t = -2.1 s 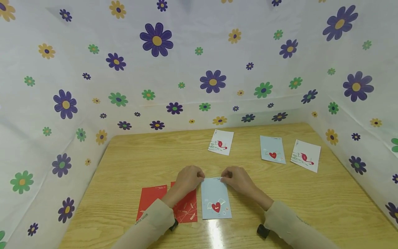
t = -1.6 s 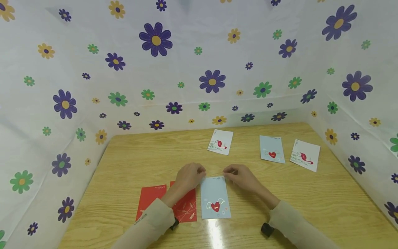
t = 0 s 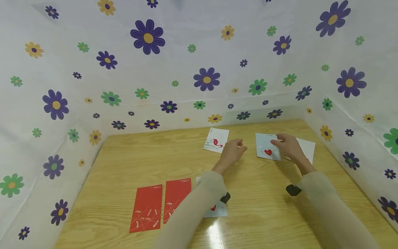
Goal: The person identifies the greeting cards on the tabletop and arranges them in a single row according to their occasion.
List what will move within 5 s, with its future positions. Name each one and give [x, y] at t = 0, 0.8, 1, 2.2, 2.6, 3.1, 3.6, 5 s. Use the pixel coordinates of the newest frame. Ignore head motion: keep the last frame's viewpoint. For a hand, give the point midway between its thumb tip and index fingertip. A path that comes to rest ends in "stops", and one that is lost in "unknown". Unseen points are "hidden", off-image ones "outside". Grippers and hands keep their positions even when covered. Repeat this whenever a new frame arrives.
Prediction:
light blue card with red winged heart: [267, 147] [268, 146] [267, 146] [265, 147] [264, 146] [256, 150] [248, 155] [244, 179]
left hand: [244, 143] [254, 149] [257, 152] [258, 153] [256, 154] [245, 159] [237, 154] [229, 159]
right hand: [273, 137] [272, 140] [271, 141] [270, 139] [271, 134] [265, 134] [259, 139] [249, 159]

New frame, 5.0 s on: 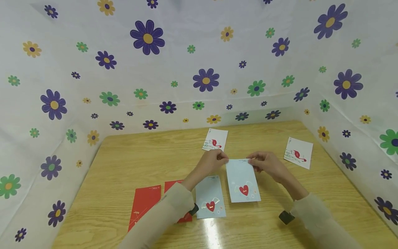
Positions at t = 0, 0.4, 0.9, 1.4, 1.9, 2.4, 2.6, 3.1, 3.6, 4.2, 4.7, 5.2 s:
light blue card with red winged heart: [243, 180] [242, 189] [240, 192] stops
left hand: [228, 159] [226, 168] [226, 171] [225, 174] [225, 174] [224, 174] [224, 174] [221, 166] [210, 143] [203, 130] [204, 129] [208, 133]
right hand: [248, 159] [245, 167] [244, 172] [244, 173] [243, 174] [243, 174] [243, 174] [245, 169] [247, 152] [241, 138] [235, 130] [230, 130]

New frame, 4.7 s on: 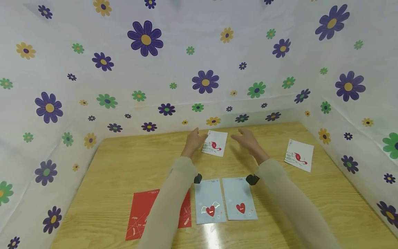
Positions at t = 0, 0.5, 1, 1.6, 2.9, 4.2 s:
white flamingo card: [215, 143] [215, 143] [214, 143] [214, 147] [214, 145] [236, 165]
left hand: [203, 131] [207, 135] [209, 137] [208, 137] [205, 126] [223, 145]
right hand: [235, 132] [230, 132] [223, 135] [225, 133] [224, 128] [244, 144]

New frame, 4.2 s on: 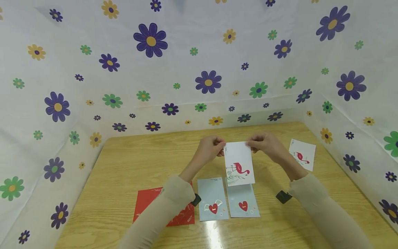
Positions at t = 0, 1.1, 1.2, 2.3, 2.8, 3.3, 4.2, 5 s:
white flamingo card: [239, 163] [270, 183] [272, 185] [277, 193] stops
left hand: [226, 144] [253, 162] [254, 163] [259, 173] [257, 174] [257, 175] [259, 168] [271, 159]
right hand: [246, 143] [272, 161] [274, 163] [277, 171] [277, 173] [276, 175] [279, 169] [310, 149]

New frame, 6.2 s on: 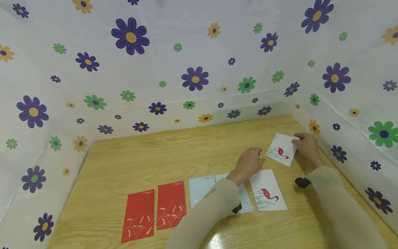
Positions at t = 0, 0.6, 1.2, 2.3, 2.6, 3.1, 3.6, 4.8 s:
white flamingo card: [282, 149] [270, 141] [268, 148] [292, 175] [299, 181] [303, 186] [301, 188] [298, 189]
left hand: [262, 152] [256, 126] [257, 130] [274, 155] [280, 161] [283, 166] [280, 168] [276, 168]
right hand: [292, 136] [280, 125] [275, 129] [294, 152] [299, 158] [301, 163] [299, 167] [295, 169]

